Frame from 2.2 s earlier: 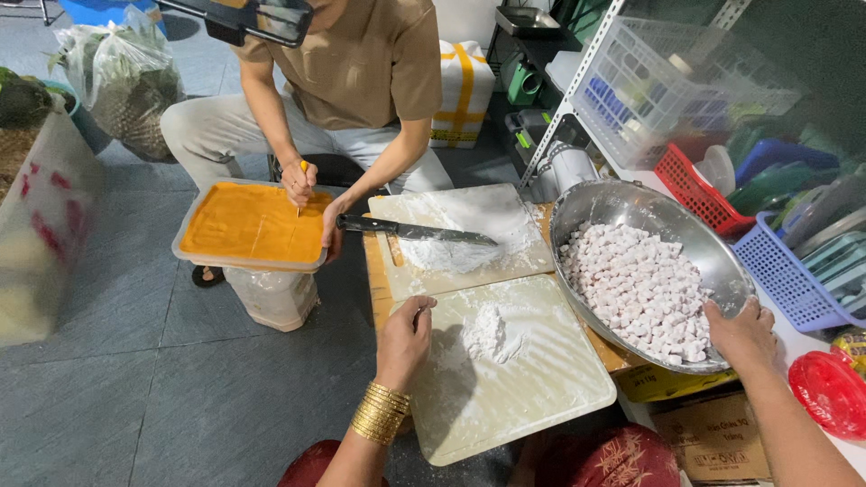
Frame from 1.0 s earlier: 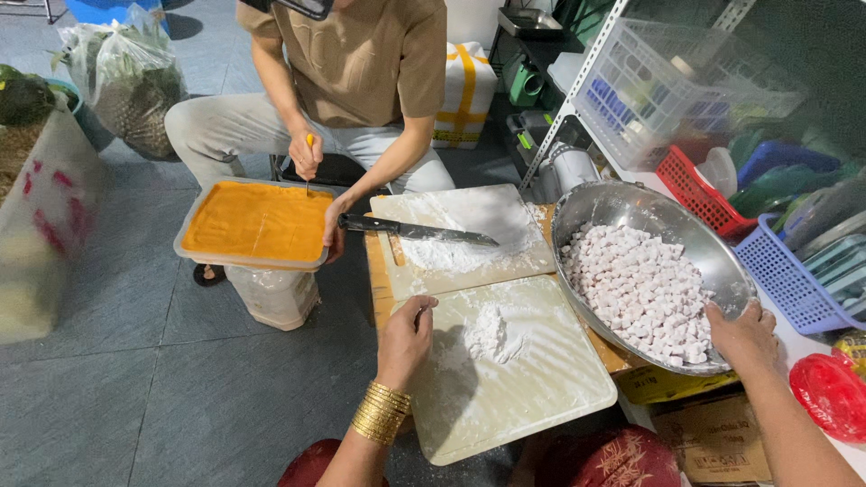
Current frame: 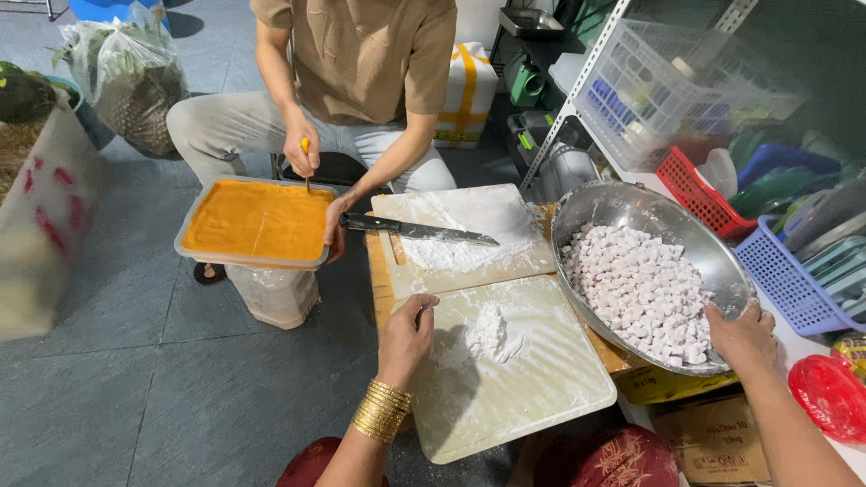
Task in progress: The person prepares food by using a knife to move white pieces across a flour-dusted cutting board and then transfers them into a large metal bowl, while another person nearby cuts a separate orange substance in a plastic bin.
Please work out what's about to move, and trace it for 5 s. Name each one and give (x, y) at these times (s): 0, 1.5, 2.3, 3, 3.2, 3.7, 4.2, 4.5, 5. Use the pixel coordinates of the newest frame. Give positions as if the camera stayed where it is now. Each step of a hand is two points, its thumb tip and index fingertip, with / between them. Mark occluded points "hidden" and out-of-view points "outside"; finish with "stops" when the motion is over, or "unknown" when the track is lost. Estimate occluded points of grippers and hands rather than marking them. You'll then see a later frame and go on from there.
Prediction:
left hand: (428, 314)/(438, 308) (428, 312)/(438, 307) (433, 316)/(442, 309) (432, 315)/(442, 307) (433, 314)/(443, 307) (430, 312)/(442, 307) (227, 248)/(179, 264) (204, 245)/(213, 237) (202, 251)/(199, 241)

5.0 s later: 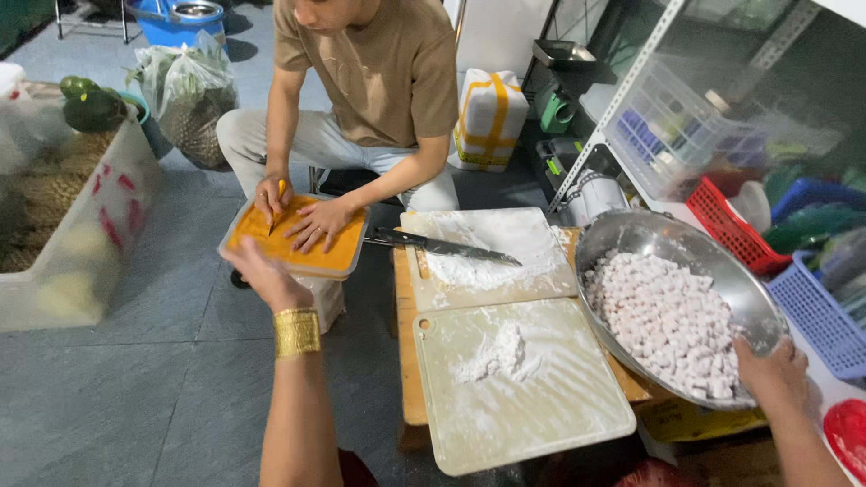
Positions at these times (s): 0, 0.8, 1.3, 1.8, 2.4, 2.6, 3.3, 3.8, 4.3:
left hand: (245, 247)/(243, 239) (327, 297)/(325, 270) (238, 408)/(224, 407) (374, 349)/(371, 358) (365, 369)/(366, 378) (363, 381)/(366, 388) (394, 364)/(394, 374) (379, 369)/(375, 375) (380, 370)/(379, 375)
right hand: (736, 340)/(791, 344) (736, 332)/(780, 328) (724, 336)/(762, 332) (733, 344)/(784, 347) (719, 315)/(784, 312) (724, 305)/(783, 315) (747, 308)/(785, 320) stops

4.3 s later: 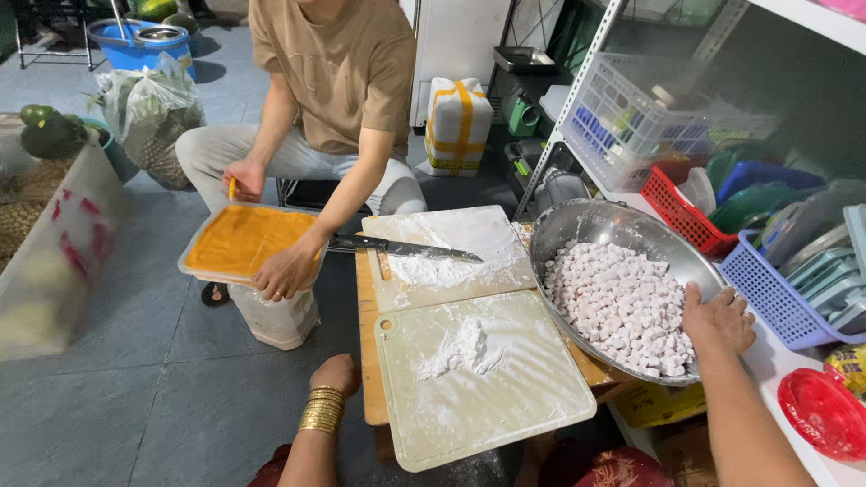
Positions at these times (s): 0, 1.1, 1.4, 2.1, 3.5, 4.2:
left hand: (353, 377)/(353, 383) (359, 386)/(363, 382) (363, 382)/(366, 379) stops

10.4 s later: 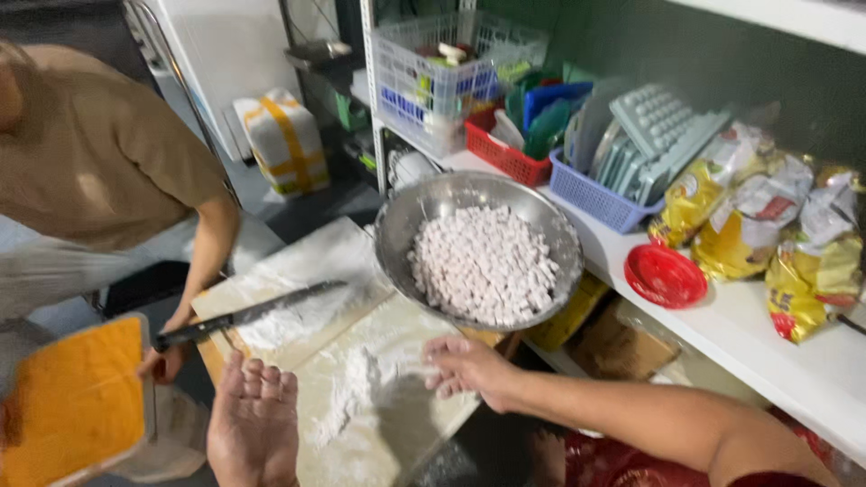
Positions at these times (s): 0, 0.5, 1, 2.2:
left hand: (232, 376)/(239, 358) (197, 405)/(200, 406) (305, 394)/(300, 380) (287, 377)/(287, 362)
right hand: (430, 367)/(425, 365) (409, 389)/(408, 385) (370, 391)/(361, 382) (367, 422)/(363, 415)

